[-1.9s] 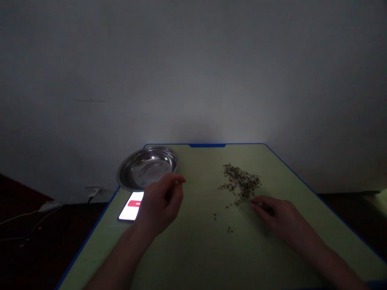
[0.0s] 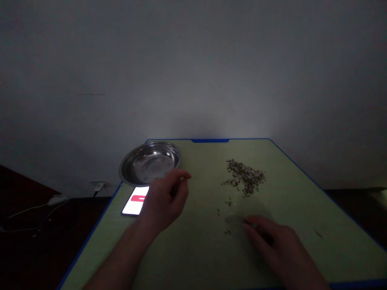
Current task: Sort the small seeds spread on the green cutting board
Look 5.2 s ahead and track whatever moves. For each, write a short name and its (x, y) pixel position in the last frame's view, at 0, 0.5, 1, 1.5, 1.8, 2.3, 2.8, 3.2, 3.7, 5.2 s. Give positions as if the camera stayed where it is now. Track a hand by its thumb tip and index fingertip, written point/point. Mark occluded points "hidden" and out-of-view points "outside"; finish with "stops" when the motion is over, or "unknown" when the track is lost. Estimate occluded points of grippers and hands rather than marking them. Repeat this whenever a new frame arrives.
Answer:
clear plastic semicircular scraper: (243, 236) (252, 219) (245, 219) (244, 220) (249, 213) (241, 198) (234, 205) (235, 215) (232, 203) (224, 232)
right hand: (248, 225)/(239, 225) (257, 212)/(252, 211) (251, 211)/(246, 210) (250, 209)/(244, 209) (253, 203)/(249, 204) (241, 188)/(240, 192) (234, 195)/(233, 200) (233, 203)/(232, 209) (231, 192)/(232, 198) (219, 219)/(218, 224)

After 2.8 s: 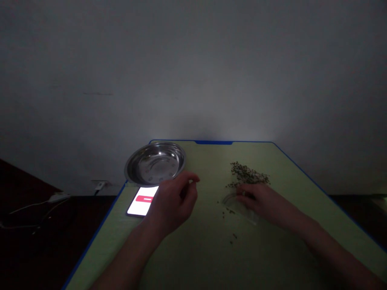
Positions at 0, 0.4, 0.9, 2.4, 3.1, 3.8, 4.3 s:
clear plastic semicircular scraper: (239, 208) (240, 218) (237, 205) (229, 234) (225, 280) (224, 285) (236, 230)
right hand: (238, 197)/(238, 202) (237, 205)/(237, 211) (236, 195)/(237, 200) (224, 221)/(223, 226) (215, 268)/(214, 273) (217, 273)/(218, 282) (235, 222)/(236, 227)

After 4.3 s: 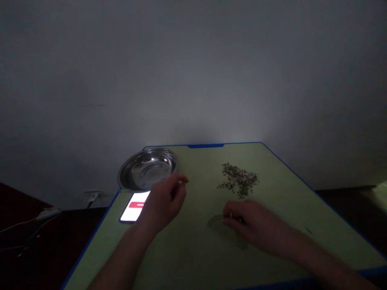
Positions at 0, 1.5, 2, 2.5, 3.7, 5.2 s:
clear plastic semicircular scraper: (227, 230) (247, 183) (246, 186) (242, 195) (235, 206) (268, 251)
pile of small seeds: (239, 180) (234, 187) (234, 189) (234, 190) (233, 191) (234, 195)
right hand: (225, 221)/(227, 226) (246, 175)/(248, 181) (245, 179)/(247, 185) (241, 187)/(244, 193) (232, 200)/(234, 205) (264, 237)/(268, 251)

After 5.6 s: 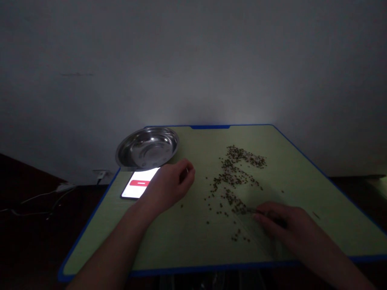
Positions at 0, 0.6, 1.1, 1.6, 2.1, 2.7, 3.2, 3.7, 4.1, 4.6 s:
clear plastic semicircular scraper: (259, 225) (255, 238) (236, 247) (240, 226) (242, 210) (236, 182) (243, 203) (248, 220) (251, 231) (231, 198)
pile of small seeds: (236, 176) (235, 176) (235, 176) (235, 176) (236, 173) (233, 166) (238, 168) stops
right hand: (254, 215)/(253, 225) (254, 223)/(256, 236) (234, 233)/(234, 243) (239, 218)/(240, 228) (241, 197)/(240, 201) (233, 170)/(235, 176) (243, 193)/(244, 201) (246, 208)/(248, 219) (249, 219)/(252, 230) (230, 188)/(234, 194)

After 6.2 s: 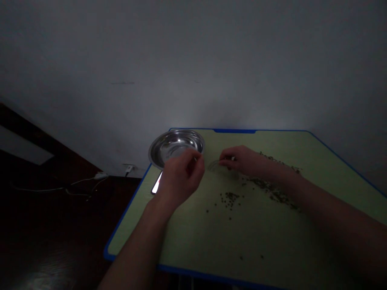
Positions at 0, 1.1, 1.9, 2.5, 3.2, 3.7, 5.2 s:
clear plastic semicircular scraper: (223, 168) (277, 212) (270, 203) (286, 204) (253, 210) (247, 211) (238, 206)
pile of small seeds: (272, 185) (272, 185) (272, 185) (272, 176) (269, 172) stops
left hand: (201, 161)/(201, 165) (205, 163)/(205, 168) (208, 165)/(206, 170) (208, 166)/(207, 171) (209, 168)/(208, 172) stops
right hand: (219, 164)/(221, 167) (272, 204)/(273, 212) (267, 190)/(266, 194) (280, 190)/(285, 200) (248, 196)/(252, 204) (242, 198)/(245, 205) (231, 196)/(233, 198)

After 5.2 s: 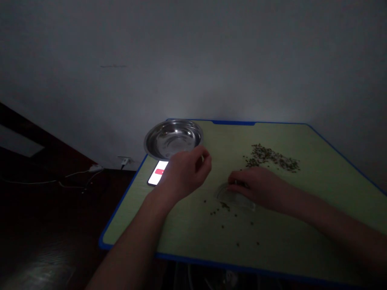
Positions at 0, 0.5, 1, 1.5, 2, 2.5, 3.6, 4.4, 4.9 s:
clear plastic semicircular scraper: (235, 197) (211, 198) (241, 205) (271, 212) (256, 211) (232, 224) (265, 242) (220, 215) (270, 168)
right hand: (229, 187)/(231, 189) (209, 189)/(210, 189) (236, 197)/(239, 202) (264, 202)/(265, 209) (251, 199)/(254, 208) (228, 213)/(229, 218) (260, 228)/(262, 240) (220, 202)/(224, 206) (270, 158)/(273, 164)

